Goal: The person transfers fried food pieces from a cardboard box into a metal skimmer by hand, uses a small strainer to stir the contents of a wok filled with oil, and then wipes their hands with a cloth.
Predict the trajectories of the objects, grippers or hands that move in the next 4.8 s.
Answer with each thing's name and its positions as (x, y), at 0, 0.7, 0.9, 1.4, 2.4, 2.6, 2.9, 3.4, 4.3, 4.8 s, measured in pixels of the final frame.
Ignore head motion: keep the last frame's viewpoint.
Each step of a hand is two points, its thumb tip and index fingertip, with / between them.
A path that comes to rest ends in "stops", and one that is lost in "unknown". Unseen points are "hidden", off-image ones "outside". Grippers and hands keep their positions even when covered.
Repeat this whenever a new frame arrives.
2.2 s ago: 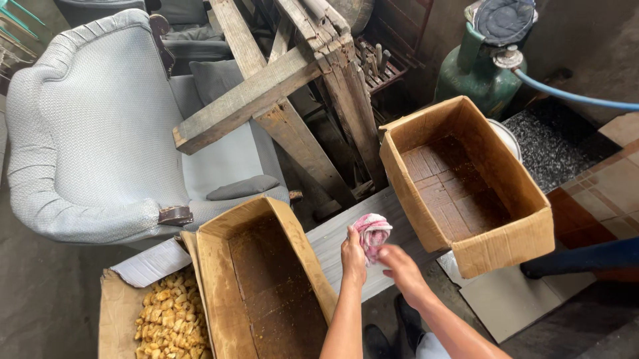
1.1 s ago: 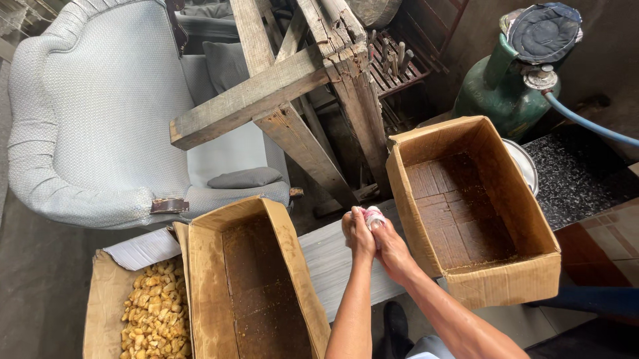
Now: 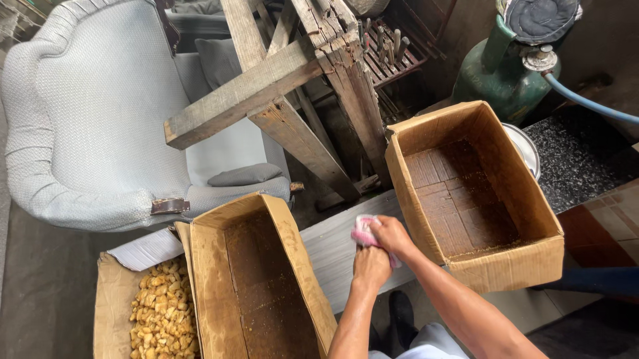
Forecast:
pink and white cloth: (368, 234) (408, 245) (399, 244) (374, 228) (381, 227) (380, 221) (381, 210) (379, 230) (349, 236) (363, 230)
left hand: (387, 257)/(387, 251) (412, 251)/(408, 243) (397, 244)/(396, 241) (369, 224)/(367, 222) (334, 233)/(359, 206) (331, 236)/(358, 209) (328, 238)/(358, 211) (316, 233)/(341, 205) (335, 240)/(361, 222) (361, 231)/(369, 226)
right hand: (370, 222)/(369, 223) (365, 244)/(359, 231) (362, 255)/(357, 239) (375, 255)/(371, 250) (376, 233)/(372, 227) (374, 238)/(371, 232) (376, 218)/(366, 223) (368, 249)/(361, 242) (351, 227)/(356, 225) (361, 221)/(366, 231)

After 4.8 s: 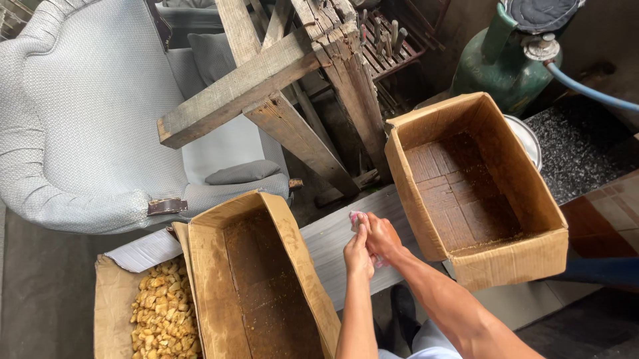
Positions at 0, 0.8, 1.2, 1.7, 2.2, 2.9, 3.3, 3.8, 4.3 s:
left hand: (359, 226)/(367, 220) (379, 230)/(376, 228) (468, 274)/(465, 262) outside outside outside outside outside outside
right hand: (359, 215)/(364, 225) (379, 224)/(377, 220) (472, 270)/(475, 253) outside outside outside outside outside outside

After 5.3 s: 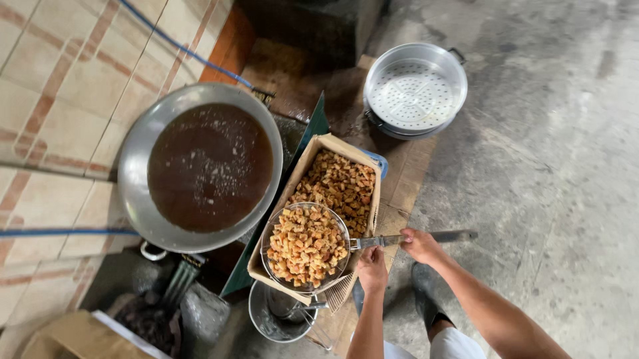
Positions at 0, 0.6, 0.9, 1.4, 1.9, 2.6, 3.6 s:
long-handled metal skimmer with fried pieces: (307, 246) (314, 246) (316, 244) (314, 243) (313, 239) (314, 241) (301, 209)
left hand: (381, 249)/(380, 250) (399, 246)/(398, 248) (403, 254)/(404, 256) (428, 284)/(415, 282) (450, 290)/(435, 302) (435, 328)/(429, 342) (429, 332)/(416, 343)
right hand: (399, 245)/(400, 235) (409, 253)/(410, 238) (412, 252)/(411, 244) (405, 282)/(407, 279) (399, 296)/(401, 294) (387, 324)/(391, 325) (379, 327)/(385, 330)

